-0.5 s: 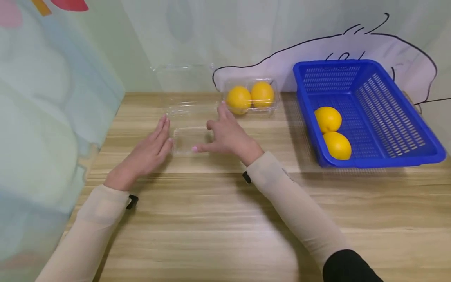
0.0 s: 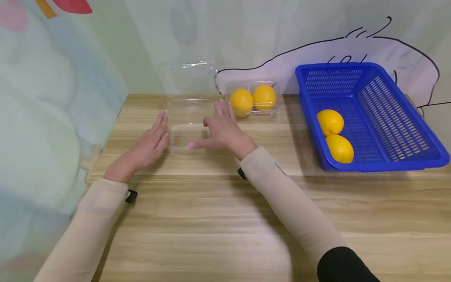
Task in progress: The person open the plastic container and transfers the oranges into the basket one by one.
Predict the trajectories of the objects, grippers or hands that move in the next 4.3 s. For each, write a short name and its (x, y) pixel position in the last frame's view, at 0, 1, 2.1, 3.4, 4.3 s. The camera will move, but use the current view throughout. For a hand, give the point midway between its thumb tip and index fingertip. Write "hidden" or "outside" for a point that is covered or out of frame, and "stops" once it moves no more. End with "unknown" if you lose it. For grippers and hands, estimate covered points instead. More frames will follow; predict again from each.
clear plastic clamshell container: (253, 99) (253, 99) (253, 99) (254, 102) (260, 117)
orange: (241, 103) (241, 103) (241, 103) (243, 103) (250, 121)
orange: (264, 98) (264, 98) (264, 98) (266, 99) (273, 115)
left hand: (161, 125) (158, 119) (214, 113) (241, 110) (245, 126)
right hand: (190, 136) (186, 126) (238, 108) (250, 108) (254, 124)

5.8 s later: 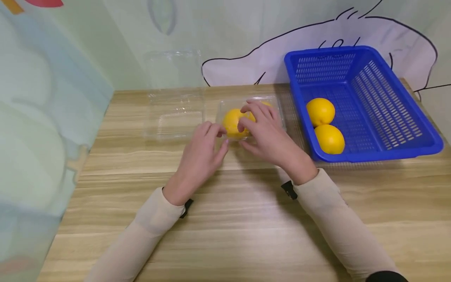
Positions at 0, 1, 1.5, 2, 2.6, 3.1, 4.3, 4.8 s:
left hand: (219, 137) (216, 141) (217, 140) (216, 141) (234, 161) (237, 142) (252, 132) (252, 131)
right hand: (233, 137) (232, 140) (232, 139) (232, 139) (232, 140) (247, 115) (269, 135) (271, 134)

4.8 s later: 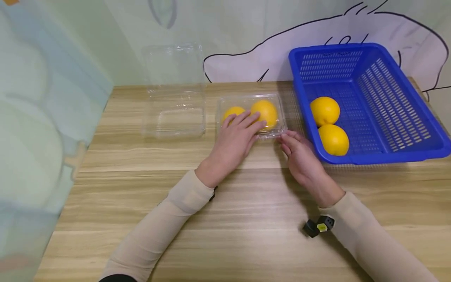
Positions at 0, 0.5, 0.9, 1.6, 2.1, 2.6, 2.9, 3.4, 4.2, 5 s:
clear plastic clamshell container: (250, 117) (251, 116) (251, 115) (251, 101) stops
left hand: (253, 130) (253, 131) (252, 122) (222, 97) (220, 126) (223, 150) (225, 153) (229, 154) stops
right hand: (273, 133) (274, 133) (272, 134) (273, 134) (270, 135) (268, 135) (259, 132) (236, 124) (222, 112) (222, 114)

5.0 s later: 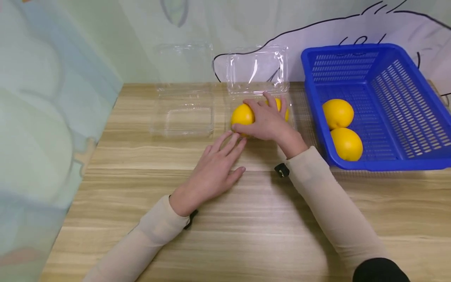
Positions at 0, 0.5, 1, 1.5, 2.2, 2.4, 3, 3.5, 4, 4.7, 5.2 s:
orange: (244, 118) (244, 118) (244, 113) (244, 104) (245, 104) (253, 107) (287, 115) (343, 111) (385, 116) (381, 135) (380, 143)
right hand: (230, 114) (231, 115) (231, 111) (230, 102) (230, 102) (237, 104) (270, 109) (325, 101) (368, 102) (364, 123) (364, 129)

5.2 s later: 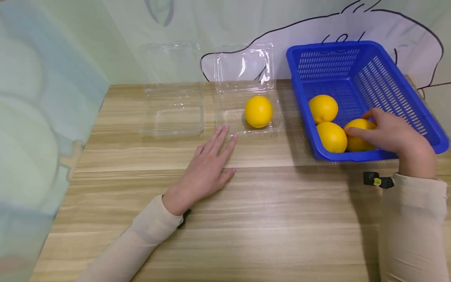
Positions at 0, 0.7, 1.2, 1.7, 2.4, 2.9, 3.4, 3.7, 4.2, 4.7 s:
orange: (259, 112) (259, 112) (259, 112) (259, 112) (258, 109) (258, 109) (256, 110) (254, 109) (251, 98) (279, 95)
right hand: (348, 124) (356, 116) (331, 89) (278, 88) (240, 98) (240, 107) (240, 107) (238, 106) (238, 96) (265, 89)

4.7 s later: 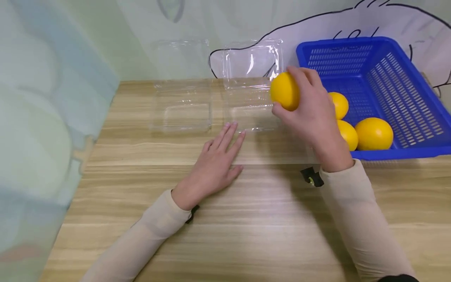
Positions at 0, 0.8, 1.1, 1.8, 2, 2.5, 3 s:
orange: (287, 92) (366, 85) (368, 90) (364, 99) (363, 100) (358, 109) (358, 108)
right hand: (273, 86) (356, 78) (358, 83) (355, 90) (353, 91) (347, 100) (349, 99)

